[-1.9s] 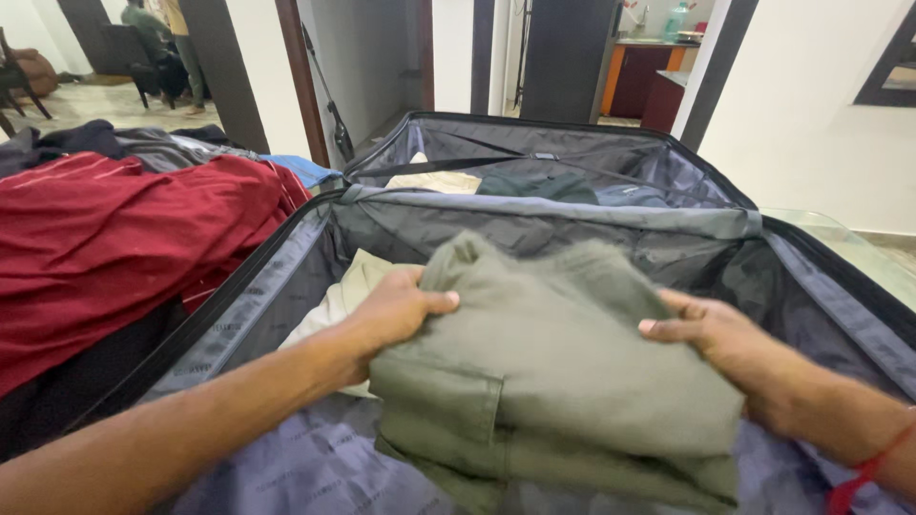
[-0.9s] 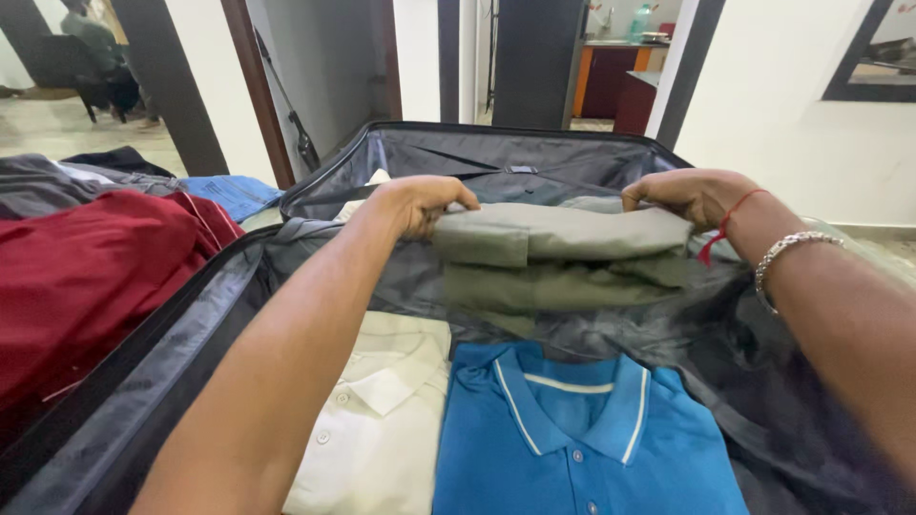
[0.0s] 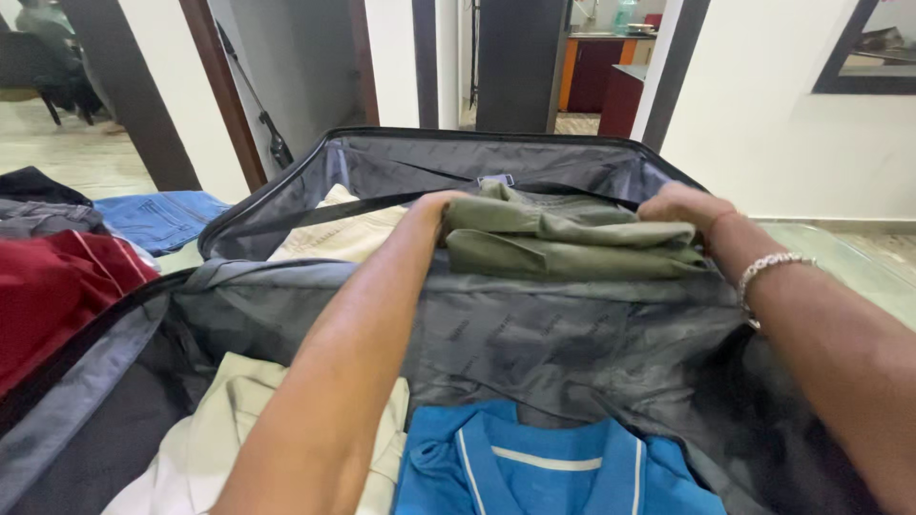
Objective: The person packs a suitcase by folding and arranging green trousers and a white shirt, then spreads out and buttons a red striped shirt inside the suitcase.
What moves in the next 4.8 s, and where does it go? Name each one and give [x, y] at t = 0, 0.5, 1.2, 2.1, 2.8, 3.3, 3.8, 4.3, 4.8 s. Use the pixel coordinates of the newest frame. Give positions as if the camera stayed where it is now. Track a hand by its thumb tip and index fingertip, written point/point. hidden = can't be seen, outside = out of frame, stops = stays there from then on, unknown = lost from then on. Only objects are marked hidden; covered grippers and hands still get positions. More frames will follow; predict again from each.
olive green trousers: [570, 236] [609, 230] [603, 234] [592, 221] [600, 221] [593, 219] [588, 219] [596, 205] [572, 245]
left hand: [506, 216]/[494, 215] [512, 244]/[496, 233] [522, 246]/[502, 227] [546, 223]/[535, 217] [577, 252]/[566, 247] [566, 264]/[547, 243] [551, 275]/[539, 262] [519, 244]/[508, 237] [377, 256]/[378, 249]
right hand: [646, 224]/[656, 228] [676, 211]/[688, 209] [676, 233]/[685, 232] [647, 238]/[648, 210] [665, 254]/[672, 238] [667, 258]/[673, 251] [615, 252]/[639, 255] [518, 241]/[528, 238] [456, 263]/[460, 253]

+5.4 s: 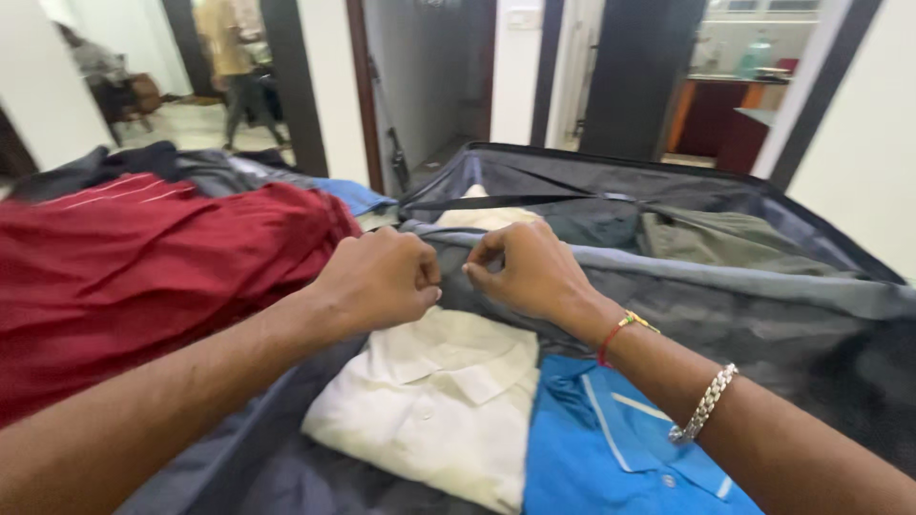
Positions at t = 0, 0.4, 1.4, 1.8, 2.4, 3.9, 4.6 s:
red striped shirt: [150, 272] [150, 272] outside [318, 154] [527, 324] [604, 411] [642, 408]
left hand: [432, 293]/[428, 287] [348, 261]/[314, 213] [249, 156]/[246, 159] [357, 197]/[320, 144] [364, 240]/[356, 241] [417, 379]/[387, 376] [402, 289]/[428, 284]
right hand: [474, 272]/[479, 266] [352, 313]/[360, 256] [261, 293]/[337, 196] [425, 134]/[426, 119] [722, 303]/[711, 267] [839, 437]/[832, 394] outside/[722, 499]

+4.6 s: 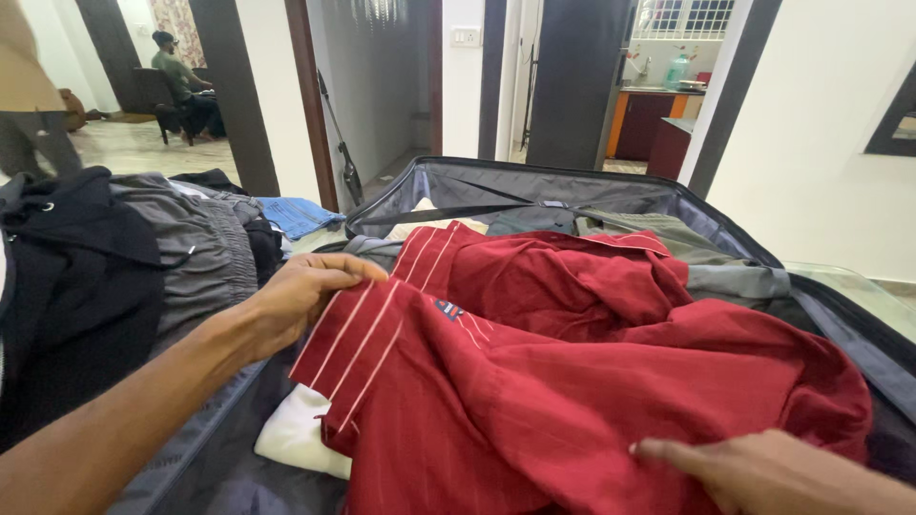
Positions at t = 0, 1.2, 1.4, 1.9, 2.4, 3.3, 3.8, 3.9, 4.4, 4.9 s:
red striped shirt: [572, 372] [570, 357] [567, 359] [578, 363] [569, 325] [573, 322] [554, 343] [551, 339] [561, 333] [573, 330]
left hand: [359, 279]/[385, 274] [367, 289]/[378, 307] [376, 296]/[391, 315] [392, 298]/[403, 314] [364, 278]/[370, 276] [306, 231]/[314, 241] [320, 264]/[331, 266] [313, 268]/[324, 266] [328, 267]/[334, 271] [371, 320]/[374, 293]
right hand: [714, 499]/[649, 450] [731, 349]/[728, 370] [711, 371]/[728, 345] [609, 469]/[579, 431] [539, 374]/[566, 366] [844, 338]/[822, 322] [755, 403]/[748, 356] [790, 355]/[780, 323] [819, 352]/[808, 337] [803, 360]/[810, 317]

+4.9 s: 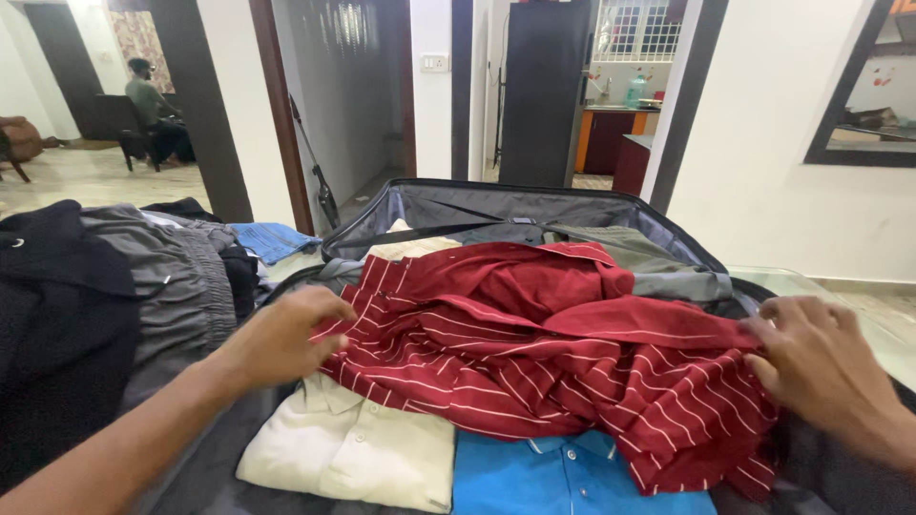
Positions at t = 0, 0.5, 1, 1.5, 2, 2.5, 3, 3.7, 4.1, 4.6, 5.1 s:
red striped shirt: [544, 343] [555, 349] [544, 360] [545, 353] [539, 361] [544, 357] [544, 367] [534, 364] [521, 359] [534, 358] [538, 359]
left hand: [349, 343]/[352, 317] [412, 444]/[434, 407] [395, 427]/[404, 415] [349, 385]/[368, 362] [385, 423]/[398, 408] [395, 403]/[386, 384] [334, 373]/[308, 366] [415, 455]/[423, 438] [341, 373]/[351, 359] [386, 421]/[395, 400] [389, 391]/[395, 368]
right hand: [753, 360]/[756, 320] [689, 438]/[658, 403] [702, 427]/[673, 406] [784, 394]/[753, 351] [678, 445]/[677, 430] [677, 437]/[683, 405] [735, 366]/[748, 341] [670, 431]/[671, 405] [672, 411]/[675, 380] [725, 383]/[703, 358] [748, 367]/[725, 349]

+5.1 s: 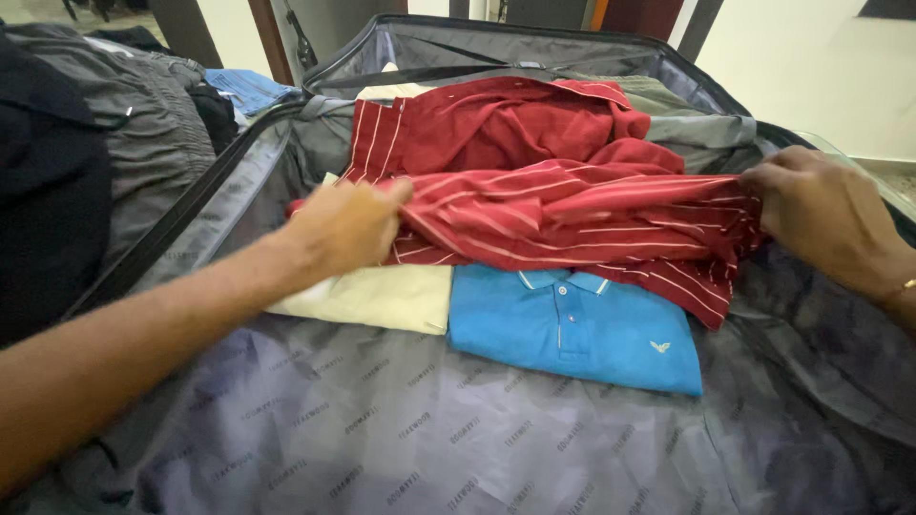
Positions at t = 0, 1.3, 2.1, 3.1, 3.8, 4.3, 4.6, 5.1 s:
red striped shirt: [537, 189] [527, 177] [521, 211] [548, 209] [541, 214] [530, 206] [518, 211] [517, 212]
left hand: [377, 220]/[383, 197] [365, 141]/[353, 110] [462, 276]/[450, 225] [398, 216]/[431, 216] [387, 224]/[373, 238] [361, 156]/[365, 160] [360, 154]/[364, 176] [379, 183]/[348, 156]
right hand: [760, 196]/[740, 179] [629, 274]/[652, 237] [622, 255]/[624, 277] [753, 213]/[757, 190] [614, 319]/[607, 307] [579, 450]/[527, 443] [601, 302]/[585, 270] [704, 236]/[709, 212]

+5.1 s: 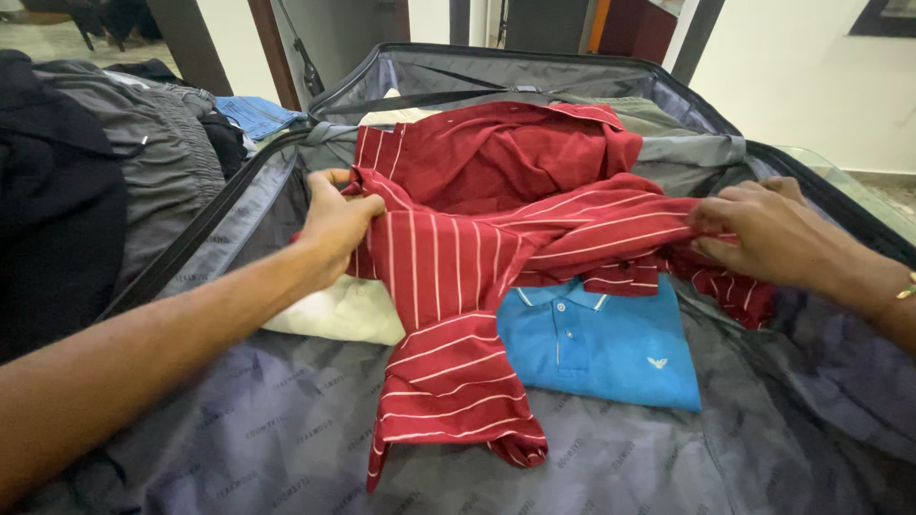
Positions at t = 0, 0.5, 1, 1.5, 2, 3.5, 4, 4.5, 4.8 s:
red striped shirt: [515, 229] [518, 266] [510, 278] [514, 278] [520, 274] [516, 272] [524, 279] [530, 301] [532, 300]
left hand: [382, 203]/[352, 177] [368, 310]/[348, 276] [313, 265]/[337, 231] [339, 253]/[340, 188] [367, 252]/[388, 205] [355, 235]/[337, 245] [305, 257]/[294, 250] [387, 262]/[366, 246] [371, 248]/[368, 258]
right hand: [698, 251]/[702, 227] [715, 351]/[705, 328] [729, 306]/[717, 278] [721, 268]/[700, 219] [805, 175]/[789, 174] [693, 265]/[682, 246] [762, 258]/[750, 248] [695, 257]/[691, 228] [678, 254]/[673, 238]

